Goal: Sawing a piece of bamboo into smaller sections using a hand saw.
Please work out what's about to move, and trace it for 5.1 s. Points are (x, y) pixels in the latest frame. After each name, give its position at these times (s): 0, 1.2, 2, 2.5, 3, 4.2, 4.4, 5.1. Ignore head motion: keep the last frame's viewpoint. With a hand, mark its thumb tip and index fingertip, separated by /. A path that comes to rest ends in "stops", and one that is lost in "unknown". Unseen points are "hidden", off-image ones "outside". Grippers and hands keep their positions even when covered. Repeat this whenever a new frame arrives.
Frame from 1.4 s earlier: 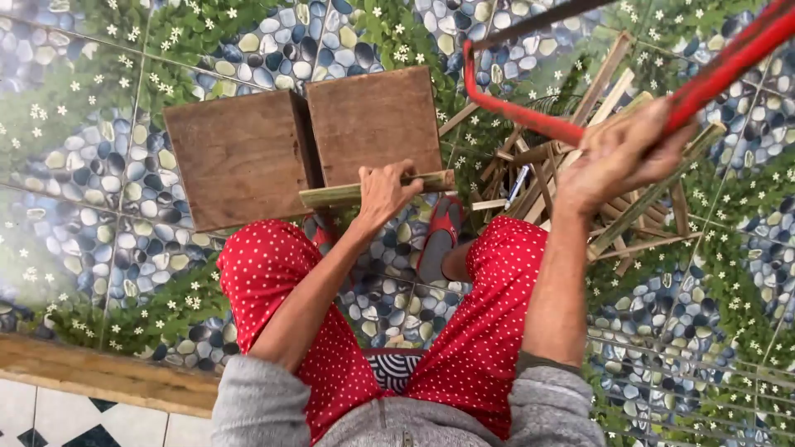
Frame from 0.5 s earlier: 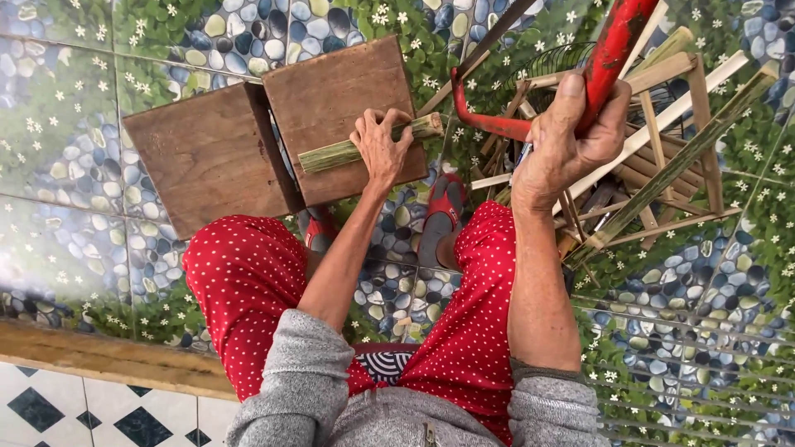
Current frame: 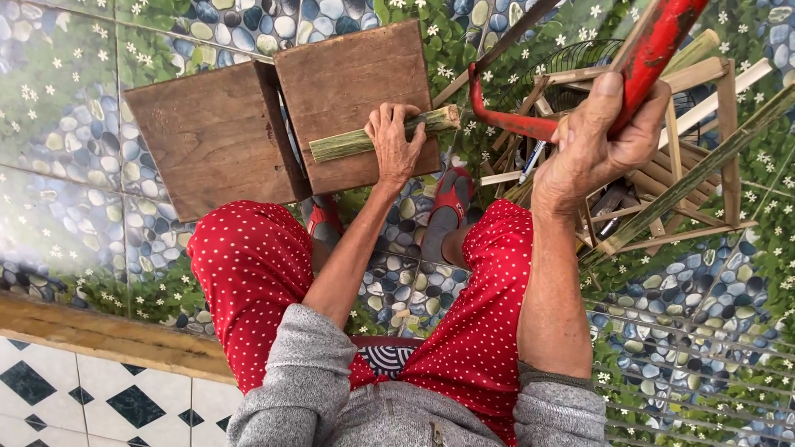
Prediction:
short green bamboo piece: (384, 134) (358, 148) (358, 148) (358, 148) (358, 148) (390, 126) stops
red bow saw: (642, 68) (589, 17) (344, 161) (412, 166) (524, 95) (475, 68) (479, 70) (484, 70)
left hand: (420, 124)/(415, 115) (418, 142)/(450, 169) (325, 167)/(348, 108) (237, 281)/(261, 183) (296, 161)/(357, 140) (428, 125)/(423, 105) stops
right hand: (613, 87)/(608, 89) (503, 120)/(519, 109) (609, 351)/(627, 368) (549, 256)/(607, 252) (466, 242)/(471, 242) (445, 231)/(447, 254) (446, 229)/(449, 251) (450, 229)/(456, 252)

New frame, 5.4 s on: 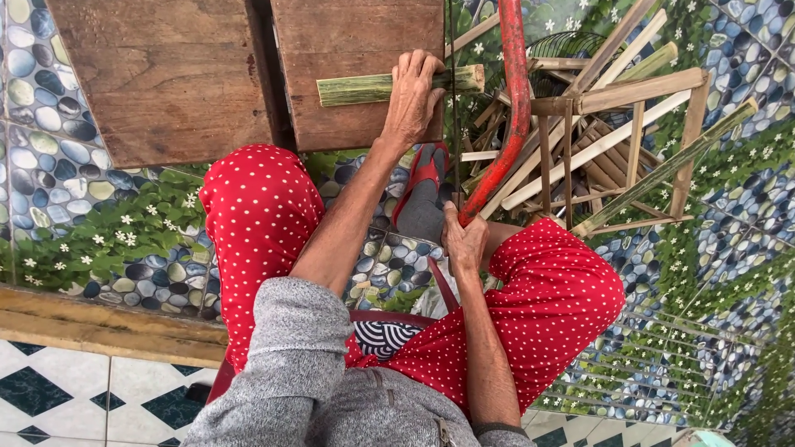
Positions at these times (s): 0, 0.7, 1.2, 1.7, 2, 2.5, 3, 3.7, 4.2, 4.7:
red bow saw: (513, 47) (510, 40) (515, 24) (519, 22) (518, 29) (512, 38) (520, 18) (522, 15) (534, 17) (514, 23)
left hand: (440, 89)/(441, 73) (431, 108)/(427, 58) (426, 94)/(422, 70) (424, 92)/(422, 67) (422, 92)/(439, 61) stops
right hand: (451, 204)/(452, 230) (444, 203)/(443, 236) (440, 176)/(442, 201) (444, 191)/(448, 216) (445, 196)/(445, 229) (443, 204)/(446, 214) (434, 172)/(430, 186) (442, 163)/(444, 161) (441, 154)/(445, 144) (439, 160)/(439, 150)

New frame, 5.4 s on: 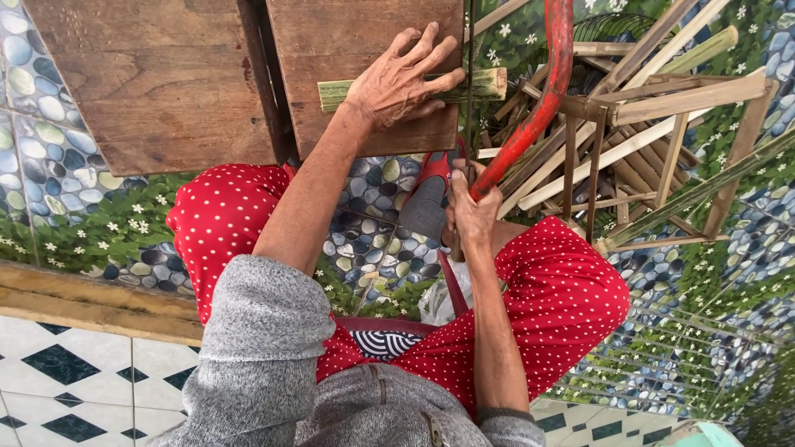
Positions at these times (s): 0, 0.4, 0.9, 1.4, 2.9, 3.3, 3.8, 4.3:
red bow saw: (559, 27) (559, 25) (564, 24) (564, 9) (567, 10) (562, 12) (570, 1) (563, 6)
right hand: (455, 170)/(454, 168) (459, 159)/(460, 153) (459, 146)/(460, 149) (458, 163)/(457, 164) (452, 150)/(457, 162) (455, 165)/(487, 163) (458, 149)/(471, 161) (461, 171)/(484, 168)

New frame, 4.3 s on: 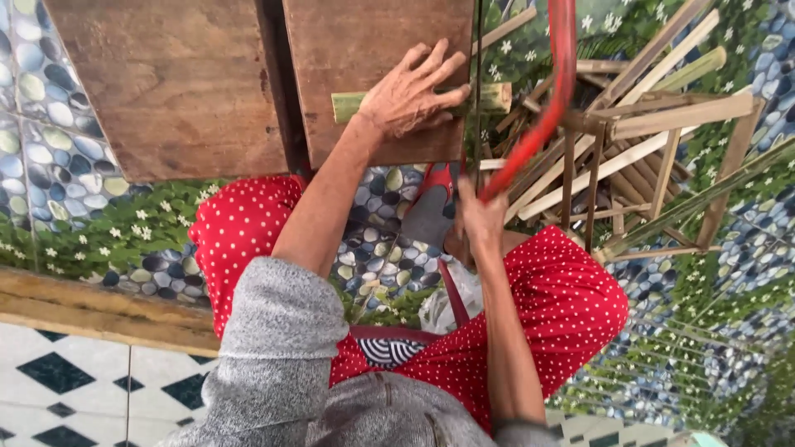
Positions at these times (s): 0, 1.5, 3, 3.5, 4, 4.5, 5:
red bow saw: (562, 29) (562, 19) (544, 22) (540, 55) (554, 43) (545, 66) (549, 55)
left hand: (450, 110)/(467, 86) (423, 50)/(402, 11) (448, 115)/(434, 85) stops
right hand: (464, 181)/(485, 179) (451, 180)/(468, 171) (459, 175)/(462, 177) (454, 216)/(454, 215) (458, 216)/(458, 220) (459, 235)/(459, 235) (458, 206)/(460, 206)

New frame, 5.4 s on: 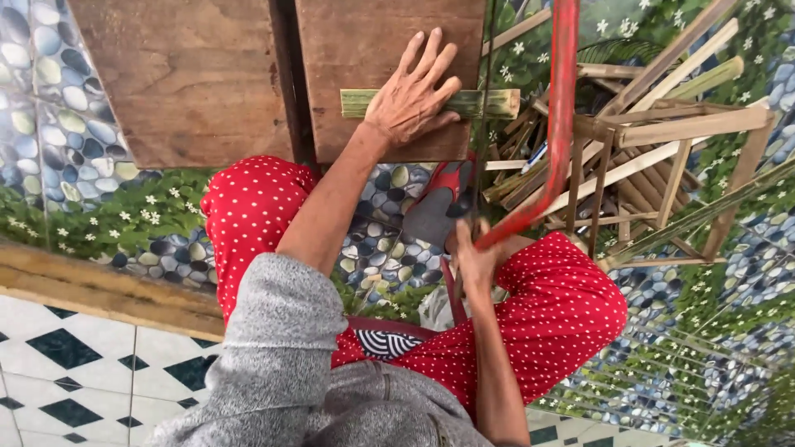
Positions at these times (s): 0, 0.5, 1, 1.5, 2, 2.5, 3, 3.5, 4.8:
short green bamboo piece: (430, 103) (430, 105) (431, 103) (430, 103) (429, 106) (428, 108) (428, 105) (427, 104) (408, 115)
red bow saw: (563, 72) (567, 50) (566, 30) (584, 27) (566, 36) (558, 50) (561, 43) (555, 40) (527, 3)
left hand: (459, 112)/(447, 85) (459, 115)/(447, 85) (462, 114)/(448, 81) (424, 30)/(413, 10) (461, 126)/(453, 85) (461, 122)/(448, 89) (462, 120)/(450, 82) (463, 121)/(447, 83) (452, 135)/(443, 95)
right hand: (461, 224)/(481, 214) (463, 192)/(484, 193) (465, 174)/(475, 198) (459, 173)/(467, 192) (461, 175)/(469, 194) (458, 185)/(465, 192) (459, 181)/(473, 186) (458, 182)/(468, 166) (457, 200)/(462, 205)

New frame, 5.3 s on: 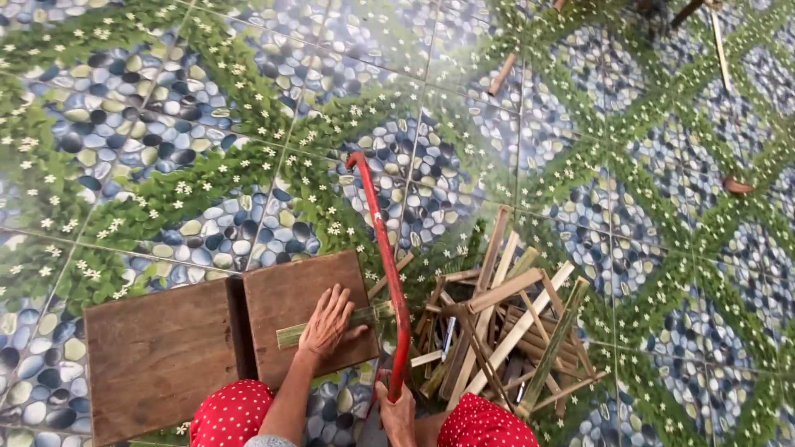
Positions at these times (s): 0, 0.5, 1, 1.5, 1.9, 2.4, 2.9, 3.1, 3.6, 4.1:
red bow saw: (385, 248) (388, 249) (403, 245) (405, 258) (412, 260) (405, 263) (485, 246) (509, 256) (376, 238) (124, 279)
left hand: (366, 327)/(351, 301) (369, 328)/(354, 299) (366, 336)/(350, 313) (366, 334)/(350, 311) (366, 334)/(351, 311) (366, 335)/(350, 312) (368, 330)/(352, 305) (362, 335)/(348, 309) (299, 283)/(315, 281) (152, 332)/(176, 345)
right hand: (379, 382)/(381, 375) (381, 381)/(388, 367) (380, 390)/(381, 385) (379, 386)/(383, 381) (379, 384)/(380, 379) (386, 387)/(385, 381) (402, 351)/(402, 341) (399, 325)/(398, 316) (371, 329)/(373, 314) (327, 357)/(322, 329)

